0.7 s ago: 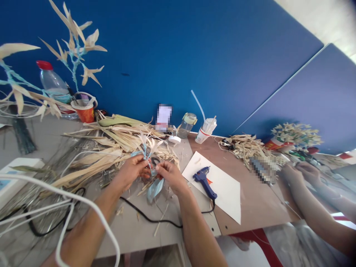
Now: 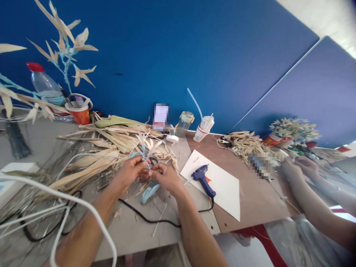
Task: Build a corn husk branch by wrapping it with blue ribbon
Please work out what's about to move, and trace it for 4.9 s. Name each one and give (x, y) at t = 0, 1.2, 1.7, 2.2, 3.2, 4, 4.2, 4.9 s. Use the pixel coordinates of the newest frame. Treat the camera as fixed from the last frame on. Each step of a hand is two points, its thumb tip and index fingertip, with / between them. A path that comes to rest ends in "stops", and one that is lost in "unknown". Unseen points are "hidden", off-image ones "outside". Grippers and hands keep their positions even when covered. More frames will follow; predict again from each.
blue hot glue gun: (202, 179) (202, 179) (202, 179) (202, 179) (202, 179) (201, 180) (201, 177) (222, 168)
left hand: (152, 162)/(149, 162) (151, 160)/(149, 160) (146, 158)/(143, 160) (147, 161)/(147, 164) stops
right hand: (149, 173)/(151, 171) (153, 169)/(150, 173) (146, 173)/(151, 176) (145, 174)/(151, 177) (146, 175)/(154, 181) (201, 172)/(202, 169) (202, 182)/(206, 176) (218, 171)/(214, 169)

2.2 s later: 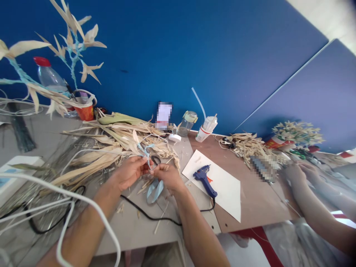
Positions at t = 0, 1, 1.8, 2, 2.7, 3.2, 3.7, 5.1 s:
blue hot glue gun: (204, 179) (204, 179) (204, 179) (204, 176) (226, 167) (175, 176) (171, 175) (169, 177)
right hand: (148, 172)/(154, 175) (149, 173)/(157, 179) (203, 172)/(205, 169) (203, 182)/(208, 176) (221, 171)/(217, 169) (168, 180)/(168, 186) (163, 180)/(162, 186) (161, 185)/(163, 189)

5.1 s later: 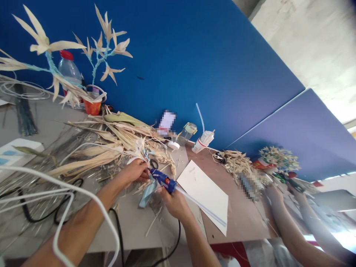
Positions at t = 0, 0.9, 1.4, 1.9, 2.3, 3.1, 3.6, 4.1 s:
corn husk branch with blue-wrapped stem: (146, 156) (146, 157) (148, 157) (148, 156) (157, 156) (172, 151) stops
light blue ribbon: (148, 193) (149, 192) (149, 192) (142, 194) (147, 191) (159, 185) stops
blue hot glue gun: (165, 182) (187, 184) (183, 187) (190, 190) stops
left hand: (151, 164)/(149, 166) (152, 164)/(148, 167) (156, 165)/(151, 168) (157, 166)/(152, 169) (155, 165)/(154, 166) (136, 158)/(136, 160) (129, 157)/(132, 150) (136, 165)/(140, 167)
right hand: (159, 188)/(160, 192) (184, 189)/(188, 188) (181, 175)/(176, 175) (151, 175)/(149, 176) (158, 170)/(157, 172) (170, 168)/(168, 169) stops

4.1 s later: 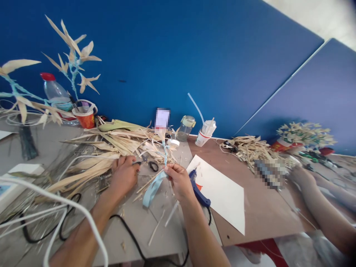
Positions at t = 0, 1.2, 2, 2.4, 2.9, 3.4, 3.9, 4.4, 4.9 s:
corn husk branch with blue-wrapped stem: (165, 151) (164, 150) (164, 150) (163, 150) (166, 150) (168, 149) (156, 153) (152, 156) (154, 156)
light blue ribbon: (154, 188) (153, 189) (152, 189) (151, 189) (153, 189) (154, 188) (149, 193) stops
narrow corn husk strip: (136, 162) (141, 156) (142, 155) (141, 155) (142, 154) (145, 154) (142, 157) (152, 170) (158, 171)
left hand: (134, 170)/(139, 172) (141, 160)/(141, 160) (143, 164)/(139, 161) (141, 163)/(140, 158) (137, 158)/(145, 157) (144, 162)/(141, 160) (148, 163)/(146, 164) (152, 165)/(147, 165) (154, 167)/(149, 166)
right hand: (164, 168)/(164, 169) (163, 168)/(164, 170) (164, 168)/(164, 170) (163, 168)/(163, 169) (164, 168)/(165, 168) (164, 169)/(167, 170) (156, 175)/(158, 176) (156, 173)/(155, 177) (157, 172)/(154, 175)

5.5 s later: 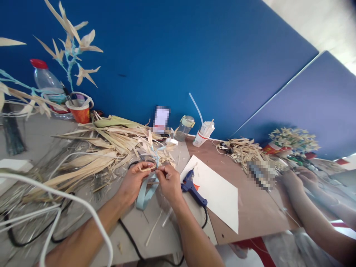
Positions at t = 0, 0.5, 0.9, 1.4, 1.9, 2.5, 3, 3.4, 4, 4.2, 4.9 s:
corn husk branch with blue-wrapped stem: (156, 156) (152, 157) (151, 157) (157, 156) (153, 156) (151, 157) (156, 156) (157, 154) (167, 149) (166, 149) (158, 155)
light blue ribbon: (146, 193) (145, 195) (145, 197) (146, 194) (146, 195) (145, 196) (146, 194) (147, 194) (153, 189) (152, 189) (150, 193)
narrow corn husk strip: (156, 170) (156, 175) (160, 173) (163, 170) (161, 173) (159, 175) (163, 171) (158, 169) (144, 161) (135, 159) (150, 167)
left hand: (154, 169)/(152, 165) (156, 169)/(150, 167) (157, 169)/(148, 165) (153, 168)/(150, 163) (158, 170)/(155, 168) (157, 172)/(151, 171) (156, 169)/(154, 163) (155, 168)/(153, 168) (145, 163)/(143, 163) (136, 165)/(138, 157) (153, 165)/(154, 164)
right hand: (159, 171)/(156, 176) (157, 171)/(154, 178) (154, 172)/(156, 183) (156, 171)/(156, 174) (154, 171)/(153, 175) (151, 173)/(153, 180) (154, 172)/(155, 174) (155, 173)/(155, 171) (165, 165)/(165, 168) (164, 166)/(164, 167) (157, 172)/(157, 172)

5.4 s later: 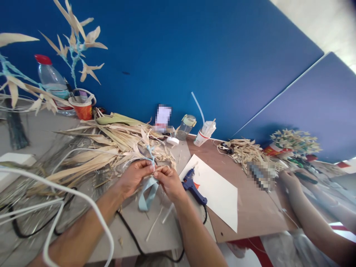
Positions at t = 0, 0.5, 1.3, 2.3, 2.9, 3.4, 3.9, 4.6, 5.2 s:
light blue ribbon: (148, 194) (148, 193) (146, 195) (145, 195) (147, 195) (148, 194) (148, 198) (152, 200) (156, 198)
narrow corn husk strip: (155, 170) (155, 171) (163, 175) (161, 184) (161, 180) (156, 175) (159, 179) (150, 177) (150, 174)
left hand: (158, 168)/(154, 168) (155, 168)/(156, 163) (159, 169)/(154, 170) (159, 173)/(150, 171) (157, 172)/(156, 173) (157, 169)/(157, 170) (154, 166)/(154, 169) (151, 165)/(151, 169) (151, 165)/(151, 170)
right hand: (152, 174)/(153, 175) (155, 171)/(154, 174) (151, 177)/(154, 178) (151, 175)/(151, 178) (152, 175)/(153, 177) (154, 175)/(155, 178) (153, 180)/(153, 178) (153, 184)/(152, 182) (151, 178)/(153, 179)

